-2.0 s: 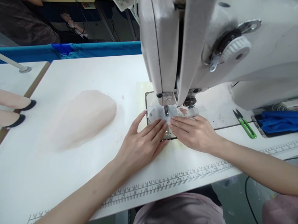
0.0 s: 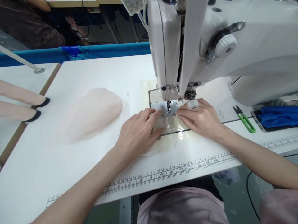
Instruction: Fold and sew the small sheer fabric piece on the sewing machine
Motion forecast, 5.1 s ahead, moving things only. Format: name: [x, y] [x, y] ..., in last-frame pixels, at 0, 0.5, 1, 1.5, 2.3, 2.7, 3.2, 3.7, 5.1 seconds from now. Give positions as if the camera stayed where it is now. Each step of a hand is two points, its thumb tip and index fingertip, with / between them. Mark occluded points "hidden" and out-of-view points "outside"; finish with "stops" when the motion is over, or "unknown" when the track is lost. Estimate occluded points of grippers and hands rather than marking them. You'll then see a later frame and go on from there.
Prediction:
small sheer fabric piece: [168, 123] [164, 129] [167, 127] [167, 130] [166, 130] [165, 129] [164, 131] stops
left hand: [162, 126]/[163, 116] [161, 123]/[162, 112] [160, 124]/[162, 110] [166, 126]/[167, 127] [173, 125]/[170, 130] [174, 125]/[172, 128] [169, 125]/[169, 126] [168, 125]/[167, 124] [170, 127]/[171, 131]
right hand: [181, 115]/[178, 115] [174, 132]/[173, 129] [178, 128]/[174, 122] [176, 127]/[173, 121] [174, 123]/[174, 121] [175, 125]/[175, 120] [173, 129]/[172, 121] [172, 131]/[176, 125] [177, 122]/[177, 123]

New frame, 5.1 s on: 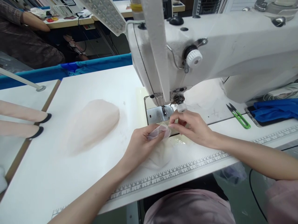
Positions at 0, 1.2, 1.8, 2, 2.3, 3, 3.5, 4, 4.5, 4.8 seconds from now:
small sheer fabric piece: [161, 136] [162, 139] [160, 137] [160, 140] [162, 141] [163, 140] [164, 143] [161, 139] stops
left hand: [165, 131]/[166, 135] [171, 135]/[171, 141] [166, 131]/[168, 136] [163, 134]/[166, 134] [160, 136]/[164, 133] [160, 137]/[163, 136] [161, 137]/[161, 135] [163, 132]/[160, 137] [165, 133]/[162, 139] [166, 131]/[162, 140]
right hand: [171, 125]/[171, 127] [176, 122]/[172, 126] [175, 123]/[175, 124] [173, 124]/[174, 125] [168, 137]/[170, 137] [168, 138]/[167, 132] [174, 147]/[175, 147] [168, 145]/[174, 134] [166, 131]/[169, 130] [165, 138]/[168, 130]

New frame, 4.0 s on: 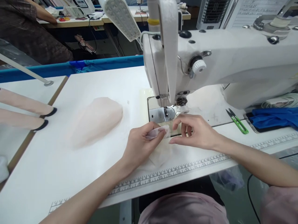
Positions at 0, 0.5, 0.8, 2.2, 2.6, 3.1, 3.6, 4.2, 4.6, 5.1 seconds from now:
left hand: [164, 131]/[161, 136] [167, 132]/[163, 138] [167, 130]/[163, 139] [162, 122]/[164, 128] [162, 123]/[162, 129] [161, 126]/[164, 129] [161, 126]/[162, 129] [168, 131]/[168, 127] [168, 129]/[164, 134] [166, 129]/[164, 134]
right hand: [169, 144]/[175, 134] [168, 130]/[171, 130] [167, 137]/[170, 130] [167, 132]/[169, 128] [167, 134]/[169, 127] [167, 135]/[169, 128] [167, 137]/[170, 130] [168, 131]/[168, 131] [167, 130]/[168, 132] [165, 132]/[168, 134]

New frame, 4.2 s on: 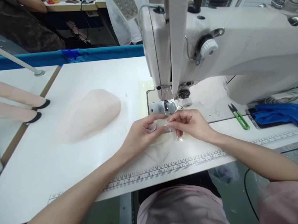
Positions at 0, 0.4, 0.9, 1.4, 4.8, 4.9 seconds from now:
left hand: [169, 126]/[169, 122] [168, 123]/[163, 129] [167, 123]/[164, 129] [162, 120]/[164, 130] [151, 121]/[153, 119] [153, 121]/[153, 120]

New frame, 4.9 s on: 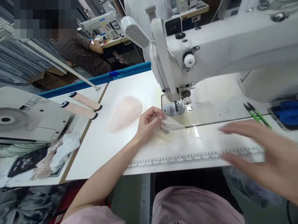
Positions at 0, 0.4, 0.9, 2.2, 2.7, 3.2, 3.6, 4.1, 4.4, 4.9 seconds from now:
small sheer fabric piece: [170, 124] [163, 126] [162, 125] [163, 129] [162, 128] [163, 128] stops
left hand: [162, 117]/[162, 116] [165, 118]/[163, 118] [160, 117]/[159, 119] [161, 117]/[161, 122] [159, 115]/[158, 121] [159, 115]/[162, 117] [159, 115]/[162, 117] [163, 121]/[164, 119] [163, 120]/[163, 120] [162, 121]/[162, 121]

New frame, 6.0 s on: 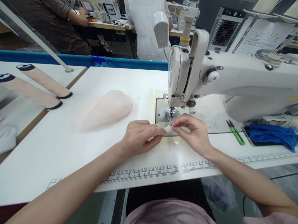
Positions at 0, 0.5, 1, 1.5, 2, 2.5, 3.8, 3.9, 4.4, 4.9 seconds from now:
left hand: [161, 132]/[167, 137] [162, 129]/[161, 130] [165, 126]/[163, 124] [165, 122]/[166, 125] [165, 124]/[164, 127] [167, 126]/[163, 129] [167, 128]/[163, 132] stops
right hand: [174, 127]/[173, 127] [173, 128]/[172, 128] [173, 126]/[171, 126] [173, 126]/[171, 123] [173, 126]/[169, 121] [172, 126]/[168, 123] [172, 128]/[168, 125] [171, 128]/[168, 125] [170, 129]/[167, 126] [169, 131]/[167, 127]

